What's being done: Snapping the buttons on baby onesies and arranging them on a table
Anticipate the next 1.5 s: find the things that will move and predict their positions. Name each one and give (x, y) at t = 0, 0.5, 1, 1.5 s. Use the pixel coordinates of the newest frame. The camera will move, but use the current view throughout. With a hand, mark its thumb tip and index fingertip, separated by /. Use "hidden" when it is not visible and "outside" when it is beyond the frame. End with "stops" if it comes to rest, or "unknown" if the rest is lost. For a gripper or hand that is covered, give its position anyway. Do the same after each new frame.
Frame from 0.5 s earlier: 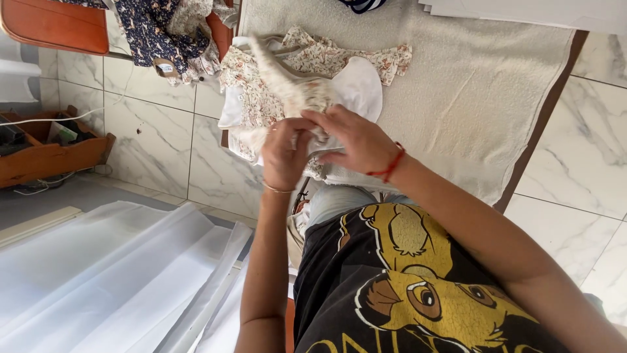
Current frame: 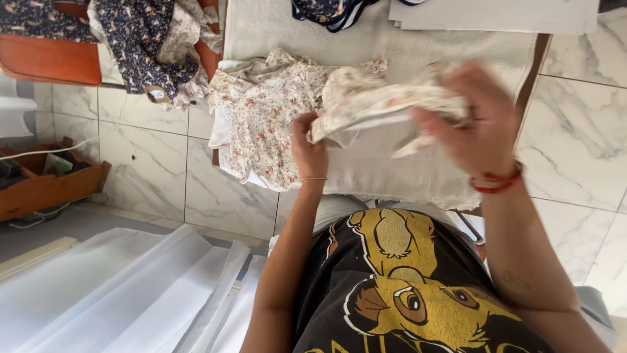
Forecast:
cream floral baby onesie with white lining: (387, 103) (450, 144) (434, 134) (459, 133)
left hand: (320, 145)/(312, 123) (377, 97)/(374, 80) (391, 164)/(389, 163) (434, 191)/(423, 188)
right hand: (413, 109)/(433, 96) (573, 127)/(578, 140) (501, 151)/(526, 141) (595, 124)/(594, 140)

